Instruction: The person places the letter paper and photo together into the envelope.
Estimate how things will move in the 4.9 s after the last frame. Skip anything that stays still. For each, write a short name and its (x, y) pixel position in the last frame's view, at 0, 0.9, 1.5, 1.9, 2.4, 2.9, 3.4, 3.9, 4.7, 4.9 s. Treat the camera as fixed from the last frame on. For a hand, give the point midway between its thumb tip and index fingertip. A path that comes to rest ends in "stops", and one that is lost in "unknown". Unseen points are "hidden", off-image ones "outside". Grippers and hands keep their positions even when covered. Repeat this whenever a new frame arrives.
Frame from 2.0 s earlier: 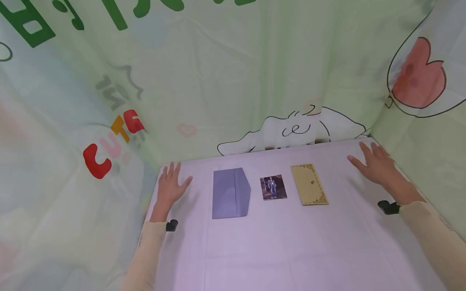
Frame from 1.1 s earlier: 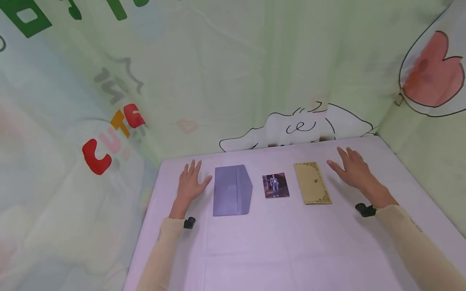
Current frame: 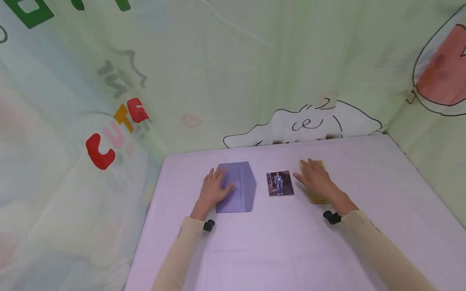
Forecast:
left hand: (240, 176) (248, 178) (252, 179) (252, 180) (253, 178) (253, 181) (250, 187) stops
right hand: (308, 167) (273, 178) (258, 186) (258, 188) unknown

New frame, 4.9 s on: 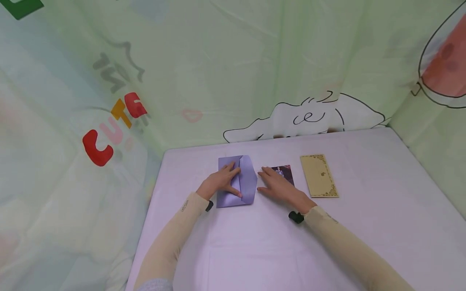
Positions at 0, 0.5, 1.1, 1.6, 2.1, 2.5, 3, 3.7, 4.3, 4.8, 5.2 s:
small portrait photo: (281, 177) (281, 177) (281, 178) (281, 178) (281, 177) (281, 177) (278, 177) (272, 178) (267, 179) (262, 179) (260, 180)
right hand: (269, 180) (281, 177) (299, 171) (298, 172) (300, 166) (300, 166) (298, 164) (292, 166) (286, 167) (281, 167) (278, 167)

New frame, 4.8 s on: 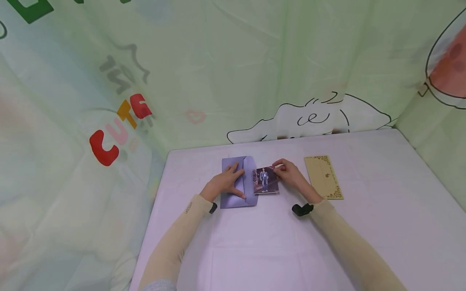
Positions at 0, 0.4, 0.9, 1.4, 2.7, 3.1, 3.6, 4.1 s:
small portrait photo: (266, 180) (263, 181) (258, 182) (251, 183) hidden hidden hidden hidden
right hand: (285, 168) (282, 168) (277, 170) (269, 169) (254, 175) (254, 175) (262, 178) (287, 173)

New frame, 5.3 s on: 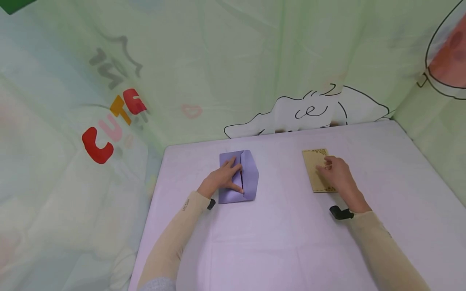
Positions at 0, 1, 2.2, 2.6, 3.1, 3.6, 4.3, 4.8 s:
tan ornate letter paper: (321, 171) (320, 171) (319, 170) (316, 171) (312, 171) (304, 169) (294, 170) (288, 170)
right hand: (330, 163) (334, 168) (342, 164) (338, 164) (335, 164) (325, 161) (314, 162) (308, 162)

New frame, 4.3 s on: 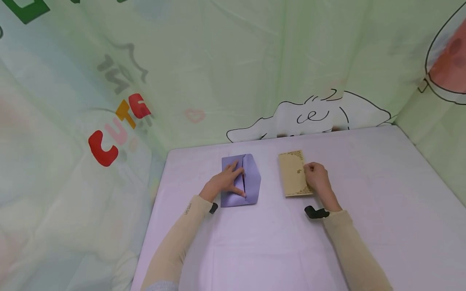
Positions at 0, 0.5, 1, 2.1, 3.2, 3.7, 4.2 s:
tan ornate letter paper: (296, 174) (290, 174) (281, 175) (265, 176) (255, 175) stops
right hand: (316, 166) (310, 166) (301, 167) (284, 168) (273, 167) stops

